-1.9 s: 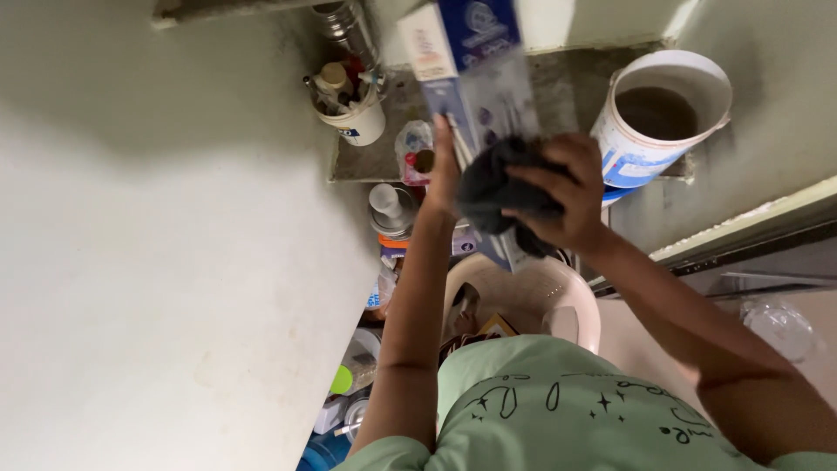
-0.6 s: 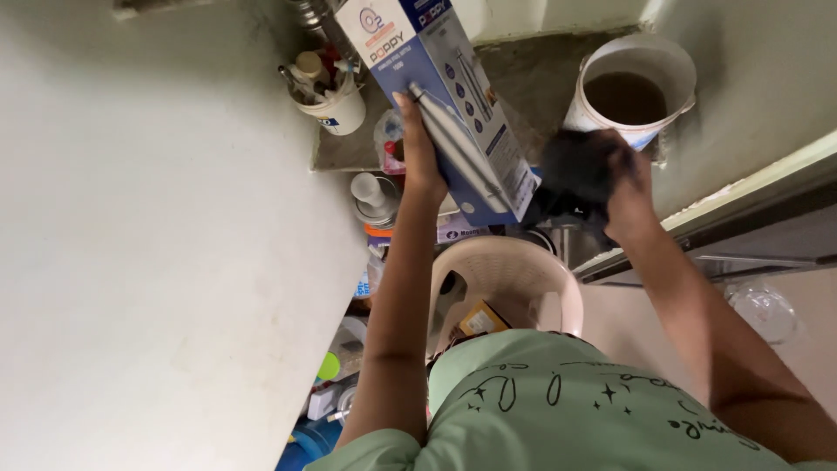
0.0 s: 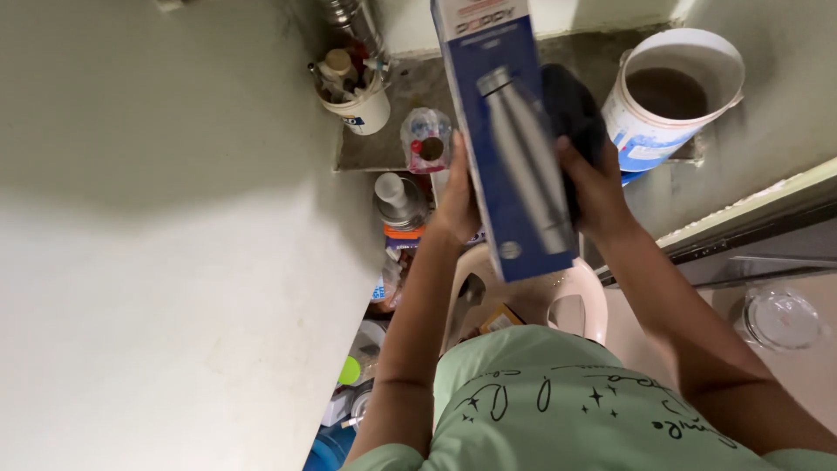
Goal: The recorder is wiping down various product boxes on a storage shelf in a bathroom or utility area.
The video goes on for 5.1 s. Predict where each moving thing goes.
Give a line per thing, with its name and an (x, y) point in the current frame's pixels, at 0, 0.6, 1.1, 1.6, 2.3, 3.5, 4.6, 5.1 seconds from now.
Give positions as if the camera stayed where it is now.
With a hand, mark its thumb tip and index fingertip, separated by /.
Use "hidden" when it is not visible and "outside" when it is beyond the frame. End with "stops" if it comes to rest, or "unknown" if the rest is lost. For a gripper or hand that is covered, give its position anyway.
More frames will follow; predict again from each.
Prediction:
blue and white Poppy bottle box: (505, 137) (479, 134) (488, 124) (473, 120) (499, 132) (501, 168) (504, 121) (498, 84)
dark grey cloth: (573, 124) (609, 130) (513, 192) (518, 249) (485, 163) (507, 84) outside (495, 135)
left hand: (454, 135)/(507, 143) (438, 150)/(501, 150) (446, 150)/(514, 155) (431, 147)/(479, 137) (463, 158)/(505, 173) (462, 166)/(502, 180) (466, 134)/(493, 138) (450, 120)/(467, 125)
right hand: (562, 139)/(562, 110) (701, 72)/(632, 57) (499, 274)/(509, 195) (533, 280)/(525, 255) (497, 191)/(482, 154) (576, 66)/(545, 25) outside (510, 151)/(499, 139)

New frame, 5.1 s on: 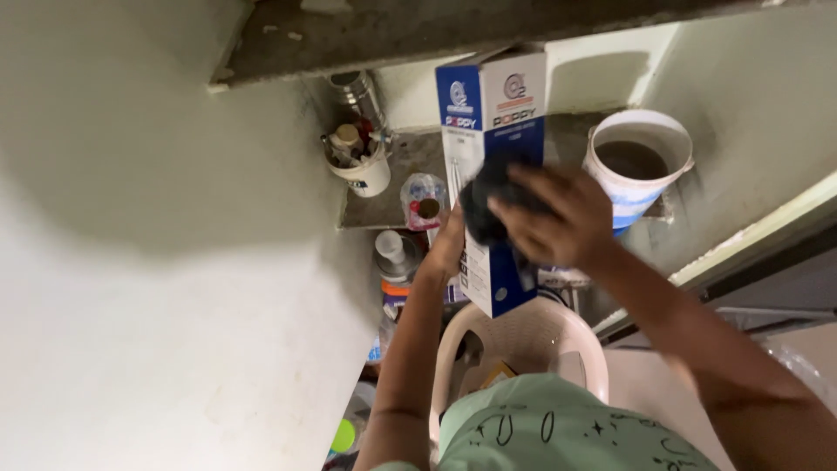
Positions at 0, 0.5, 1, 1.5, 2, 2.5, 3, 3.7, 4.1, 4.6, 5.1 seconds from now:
blue and white Poppy bottle box: (494, 170) (475, 161) (447, 167) (495, 191) (470, 191) (492, 192) (501, 205) (506, 171) (499, 193) (460, 133) (491, 151)
dark grey cloth: (494, 203) (486, 194) (540, 261) (555, 224) (505, 235) (490, 244) (505, 187) (532, 89) (537, 76) (526, 249) (560, 211)
left hand: (455, 197)/(468, 203) (443, 190)/(477, 187) (421, 185)/(448, 184) (459, 206)/(477, 201) (431, 208)/(472, 205) (454, 210)/(484, 210) (470, 225)/(487, 226) (473, 195)/(488, 195) (469, 206)/(483, 207) (438, 159)/(465, 152) (458, 181)/(470, 167)
right hand: (507, 216)/(498, 205) (499, 213)/(489, 200) (546, 254)/(542, 239) (523, 237)/(543, 186) (511, 260)/(520, 225) (490, 265)/(470, 261) unknown

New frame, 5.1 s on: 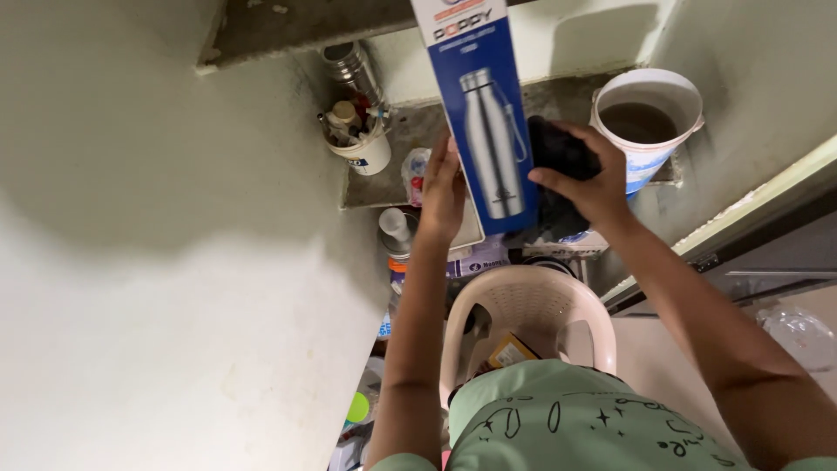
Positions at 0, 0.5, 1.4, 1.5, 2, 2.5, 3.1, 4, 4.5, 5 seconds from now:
blue and white Poppy bottle box: (484, 111) (462, 129) (508, 130) (505, 126) (466, 120) (484, 126) (488, 154) (530, 158) (520, 159) (528, 178)
dark grey cloth: (560, 173) (532, 178) (573, 44) (560, 39) (501, 189) (556, 213) (566, 209) (561, 118) (627, 118) (642, 166)
left hand: (450, 146)/(464, 130) (426, 159)/(475, 150) (475, 165)/(488, 168) (475, 163)/(486, 164) (435, 153)/(483, 146) (443, 165)/(463, 159) (453, 181)/(493, 176) (515, 213)/(506, 197) (495, 220)/(444, 171) (497, 222)/(452, 172)
right hand: (531, 177)/(551, 131) (528, 193)/(537, 156) (543, 11)/outside (546, 33)/outside (511, 222)/(498, 204) (546, 195)/(550, 171) (547, 187)/(553, 156) (564, 135)/(564, 108) (635, 88)/(656, 60) (619, 154)/(612, 126)

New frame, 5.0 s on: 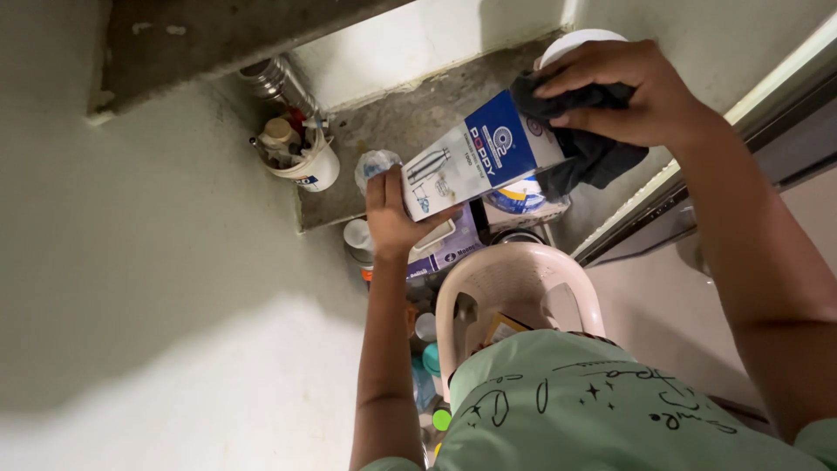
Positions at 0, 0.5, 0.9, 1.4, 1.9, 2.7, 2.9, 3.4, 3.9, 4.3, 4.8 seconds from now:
blue and white Poppy bottle box: (477, 157) (458, 122) (470, 155) (416, 125) (407, 197) (420, 183) (424, 178) (482, 170) (478, 157) (478, 134) (478, 134)
dark grey cloth: (586, 131) (573, 168) (590, 83) (569, 167) (468, 217) (495, 176) (534, 155) (595, 181) (641, 158) (640, 93) (580, 99)
left hand: (457, 209)/(399, 169) (443, 190)/(382, 159) (447, 208)/(392, 173) (436, 184)/(390, 164) (389, 218)/(422, 185) (395, 202)/(428, 176) (415, 194)/(439, 186) (484, 195)/(468, 210) (473, 177)/(461, 193) (529, 143)/(498, 125) (549, 116)/(556, 92)
right hand: (560, 121)/(547, 94) (557, 152)/(545, 128) (568, 65)/(568, 37) (560, 153)/(549, 129) (487, 230)/(471, 214) (504, 181)/(491, 166) (537, 156)/(537, 135) (625, 148)/(626, 145) (671, 125)/(667, 120) (693, 63)/(657, 57) (597, 100)/(597, 78)

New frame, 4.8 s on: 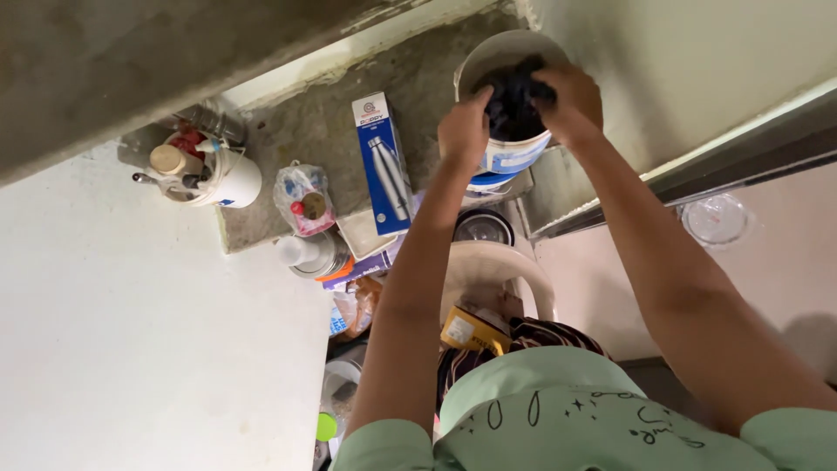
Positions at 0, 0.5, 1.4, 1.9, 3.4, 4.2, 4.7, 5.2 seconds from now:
blue and white Poppy bottle box: (383, 164) (374, 136) (393, 155) outside hidden hidden hidden hidden
left hand: (485, 114)/(492, 86) (413, 162)/(394, 143) (413, 217)/(378, 184) (450, 120)/(405, 53) outside (375, 125)/(342, 83) (408, 156)/(396, 129) (439, 205)/(425, 179)
right hand: (536, 99)/(536, 72) (446, 176)/(442, 161) (433, 208)/(439, 174) (494, 115)/(503, 56) unknown

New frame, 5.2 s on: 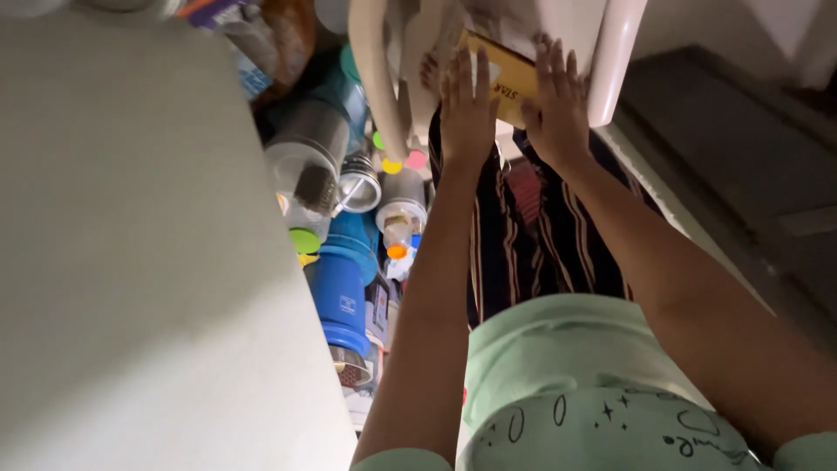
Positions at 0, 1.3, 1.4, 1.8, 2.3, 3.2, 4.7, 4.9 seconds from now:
yellow Lee Star box: (504, 81) (546, 166) (544, 167) (527, 128) outside outside hidden hidden
left hand: (500, 94)/(477, 49) (509, 219)/(433, 158) (508, 236)/(427, 174) (463, 395)/(368, 334) outside unknown
right hand: (522, 100)/(546, 48) (573, 167)/(612, 155) (582, 188)/(622, 169) (646, 411)/(698, 355) unknown

